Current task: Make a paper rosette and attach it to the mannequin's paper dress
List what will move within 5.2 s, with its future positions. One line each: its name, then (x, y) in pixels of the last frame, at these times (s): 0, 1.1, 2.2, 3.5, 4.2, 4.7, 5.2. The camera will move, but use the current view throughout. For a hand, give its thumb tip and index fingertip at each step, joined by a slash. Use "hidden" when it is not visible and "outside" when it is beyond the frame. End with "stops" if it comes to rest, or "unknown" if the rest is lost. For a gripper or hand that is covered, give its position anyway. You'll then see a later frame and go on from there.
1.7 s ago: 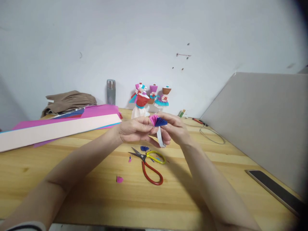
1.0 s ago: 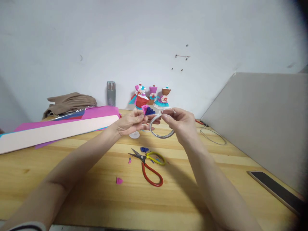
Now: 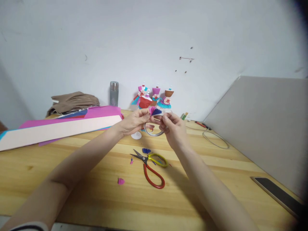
pink and blue pleated paper rosette: (154, 112) (162, 122) (155, 117) (150, 134) (151, 134) (151, 134) (151, 131)
thin roll of white tape: (155, 125) (159, 116) (147, 118) hidden hidden hidden hidden
scissors with red and yellow handles: (149, 163) (149, 163) (149, 163) (171, 145) (170, 147) (171, 149) (173, 160)
left hand: (153, 115)/(154, 119) (156, 121)/(155, 125) (148, 118)/(146, 121) (145, 127)/(148, 132) stops
right hand: (161, 114)/(163, 117) (161, 122)/(163, 125) (159, 128)/(165, 132) (165, 149)/(161, 136) (161, 151)/(159, 140) (161, 154)/(161, 148) (164, 164)/(160, 151)

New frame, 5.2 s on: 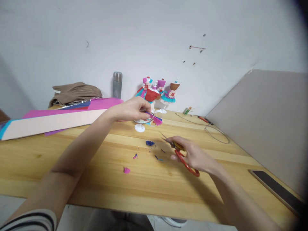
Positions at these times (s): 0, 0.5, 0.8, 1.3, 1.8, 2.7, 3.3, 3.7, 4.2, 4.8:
pink and blue pleated paper rosette: (159, 124) (159, 121) (162, 131) (151, 115) (157, 124) (159, 131) (164, 129) (165, 130) (166, 133) (168, 128)
thin roll of white tape: hidden (154, 119) (161, 123) (154, 114) (158, 120) (158, 120) (160, 118) (161, 117) (163, 117) (151, 126)
scissors with red and yellow handles: (179, 152) (160, 161) stops
right hand: (169, 155)/(165, 143) (168, 147)/(164, 146) (179, 123)/(175, 124) (176, 133)/(178, 139) (190, 123)/(187, 128) (178, 119)/(180, 128) (173, 115)/(174, 120) (170, 116)/(174, 123) (179, 114)/(180, 122) (178, 113)/(178, 120)

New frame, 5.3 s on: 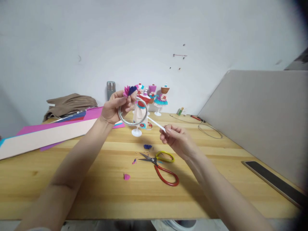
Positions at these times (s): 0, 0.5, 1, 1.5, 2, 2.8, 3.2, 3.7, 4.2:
pink and blue pleated paper rosette: (129, 91) (134, 89) (138, 92) (141, 95) (149, 105) (151, 110) (144, 103) (147, 102) (149, 102)
thin roll of white tape: (133, 111) (132, 110) (131, 111) (131, 113) (134, 117) (137, 121) (130, 121) stops
scissors with red and yellow handles: (158, 163) (157, 163) (157, 163) (157, 155) (147, 146) (146, 151) (157, 161) (179, 152) (183, 158)
left hand: (127, 98)/(127, 102) (130, 95)/(130, 99) (135, 97)/(134, 101) (138, 99)/(138, 102) (146, 107)/(139, 112) (147, 111)/(141, 115) (140, 108)/(140, 110) (139, 108)/(141, 108) (143, 106)/(142, 110)
right hand: (165, 130)/(165, 134) (163, 169)/(157, 161) (163, 168)/(156, 158) (164, 160)/(155, 149) (162, 140)/(147, 145) (155, 142)/(144, 150) (160, 163)/(155, 156) (186, 155)/(183, 153) (152, 167)/(156, 151)

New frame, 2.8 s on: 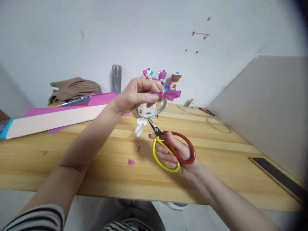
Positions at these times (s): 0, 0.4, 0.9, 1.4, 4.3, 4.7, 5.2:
pink and blue pleated paper rosette: (167, 95) (162, 85) (163, 85) (165, 85) (172, 104) (162, 106) (166, 105)
thin roll of white tape: (152, 106) (145, 103) (146, 102) (146, 103) (162, 120) (171, 125) (159, 143)
scissors with red and yellow handles: (163, 140) (165, 150) (185, 143) (192, 149) stops
left hand: (163, 95)/(153, 100) (156, 90)/(154, 94) (153, 91)/(155, 92) (156, 90)/(156, 95) (169, 108)/(166, 110) (158, 109)/(155, 109) (157, 102)/(159, 105)
right hand: (166, 131)/(152, 139) (165, 152)/(160, 145) (192, 146)/(188, 143) (157, 155)/(160, 140) (185, 140)/(179, 123) (175, 133)/(172, 136) (174, 124)/(171, 121)

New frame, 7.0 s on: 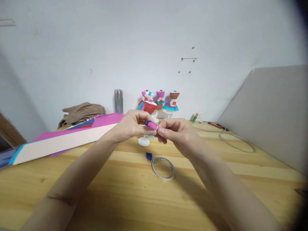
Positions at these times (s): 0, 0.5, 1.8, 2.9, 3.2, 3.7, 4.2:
pink and blue pleated paper rosette: (153, 126) (153, 126) (152, 119) (148, 117) (151, 127) (153, 134) (153, 135)
left hand: (160, 136)/(154, 129) (157, 130)/(157, 120) (156, 121)/(151, 124) (157, 120)/(153, 123) (156, 128)/(151, 131) (153, 138)/(150, 140) (154, 141)/(150, 143)
right hand: (154, 130)/(158, 136) (154, 131)/(156, 137) (151, 125)/(155, 127) (153, 124)/(155, 128) (157, 123)/(159, 129) (157, 129)/(161, 134) (154, 128)/(158, 134)

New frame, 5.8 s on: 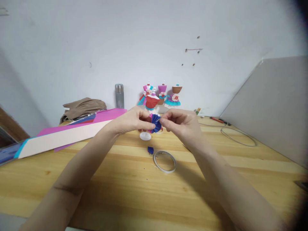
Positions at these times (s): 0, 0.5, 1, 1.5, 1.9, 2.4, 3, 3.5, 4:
pink and blue pleated paper rosette: (155, 123) (155, 123) (155, 116) (156, 116) (158, 111) (154, 113) (156, 115) (158, 119) (159, 116)
left hand: (156, 129)/(156, 131) (156, 129)/(157, 131) (156, 120)/(151, 123) (156, 126)/(156, 124) (156, 120)/(159, 114) (160, 114)/(155, 118) (161, 117)/(154, 121) (163, 128)/(160, 127) (159, 116)/(157, 110)
right hand: (159, 120)/(163, 125) (160, 120)/(159, 118) (162, 118)/(167, 123) (163, 116)/(168, 121) (161, 114)/(167, 120) (159, 114)/(163, 119) (161, 117)/(162, 121) (163, 114)/(162, 113) (166, 109)/(168, 114)

